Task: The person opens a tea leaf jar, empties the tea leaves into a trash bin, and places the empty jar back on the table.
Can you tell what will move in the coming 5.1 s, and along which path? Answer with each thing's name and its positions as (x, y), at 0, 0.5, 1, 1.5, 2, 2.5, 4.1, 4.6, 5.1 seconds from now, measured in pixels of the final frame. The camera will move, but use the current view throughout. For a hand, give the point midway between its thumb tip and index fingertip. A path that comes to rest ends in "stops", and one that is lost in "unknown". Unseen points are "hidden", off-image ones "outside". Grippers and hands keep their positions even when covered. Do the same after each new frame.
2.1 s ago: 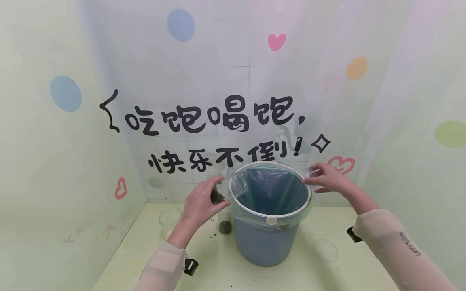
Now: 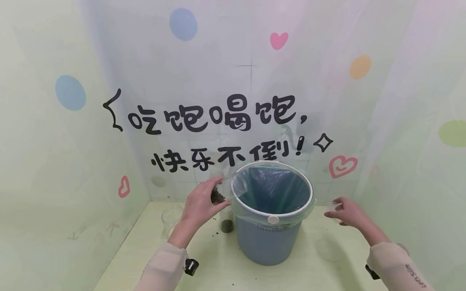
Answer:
clear round jar lid: (332, 208) (335, 217) (339, 223) (341, 229) (342, 238) (344, 246) (347, 260) (349, 263) (349, 263)
right hand: (322, 208) (325, 217) (329, 223) (332, 229) (333, 239) (336, 247) (337, 260) (339, 249) unknown

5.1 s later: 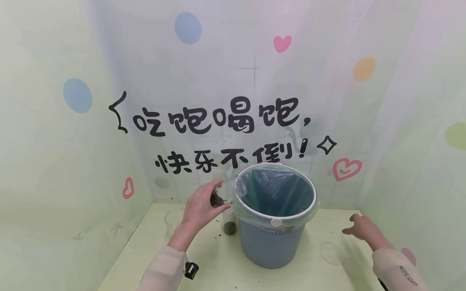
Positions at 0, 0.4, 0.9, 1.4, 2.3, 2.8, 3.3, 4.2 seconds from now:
clear plastic tea jar: (228, 192) (228, 192) (228, 192) (228, 191) (231, 167) (236, 147) (245, 142) (248, 145)

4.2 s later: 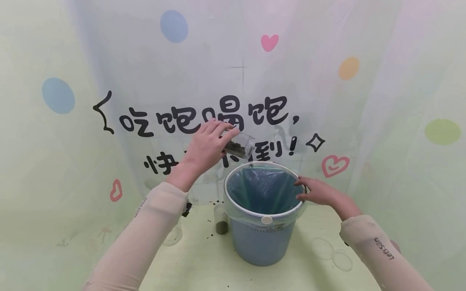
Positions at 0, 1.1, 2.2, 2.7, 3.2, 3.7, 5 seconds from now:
clear plastic tea jar: (237, 144) (239, 147) (239, 153) (241, 151) (241, 155) (242, 164) (222, 163)
left hand: (226, 142) (227, 136) (227, 145) (231, 149) (231, 153) (234, 156) (213, 163)

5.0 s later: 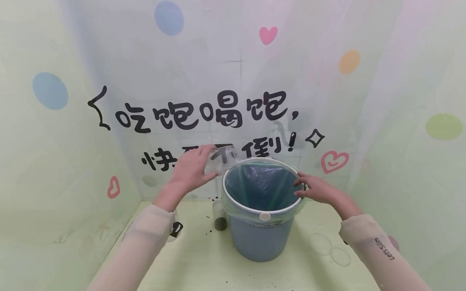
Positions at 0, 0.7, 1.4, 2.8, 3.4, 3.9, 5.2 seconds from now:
clear plastic tea jar: (220, 160) (201, 162) (187, 179) (181, 217) (181, 229) (179, 235) (178, 235)
left hand: (210, 160) (191, 163) (178, 181) (174, 218) (173, 232) (172, 236) (171, 256)

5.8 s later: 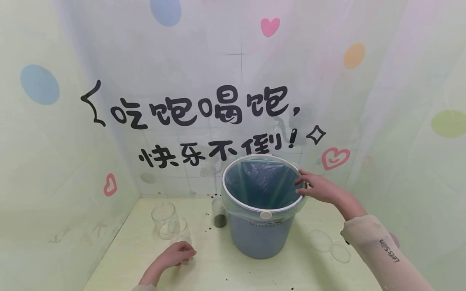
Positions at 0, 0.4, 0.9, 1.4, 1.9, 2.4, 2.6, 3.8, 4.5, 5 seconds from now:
slim clear tea jar: (219, 213) (219, 213) (219, 213) (219, 213) (219, 214) (214, 213) (209, 205) (231, 171) (233, 172) (227, 171)
small clear jar lid: (218, 201) (218, 201) (218, 201) (218, 201) (218, 203) (215, 202) (208, 193) (241, 160) (243, 161) (238, 160)
left hand: (188, 251) (198, 240) (207, 225) (208, 218) (210, 214) (209, 212) (205, 203) (227, 172) (231, 174) (225, 171)
right hand: (288, 189) (288, 188) (288, 189) (287, 189) (288, 188) (287, 188) (287, 185) (227, 154) (229, 162) (225, 153)

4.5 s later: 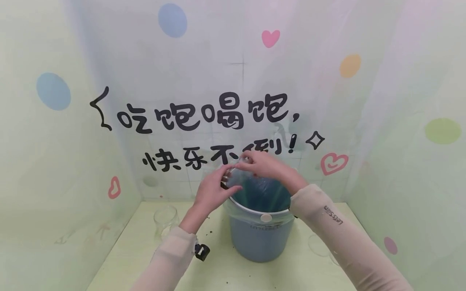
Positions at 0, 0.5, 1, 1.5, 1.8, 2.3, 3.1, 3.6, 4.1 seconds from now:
right hand: (231, 165) (227, 156) (232, 164) (229, 163) (230, 164) (231, 169) stops

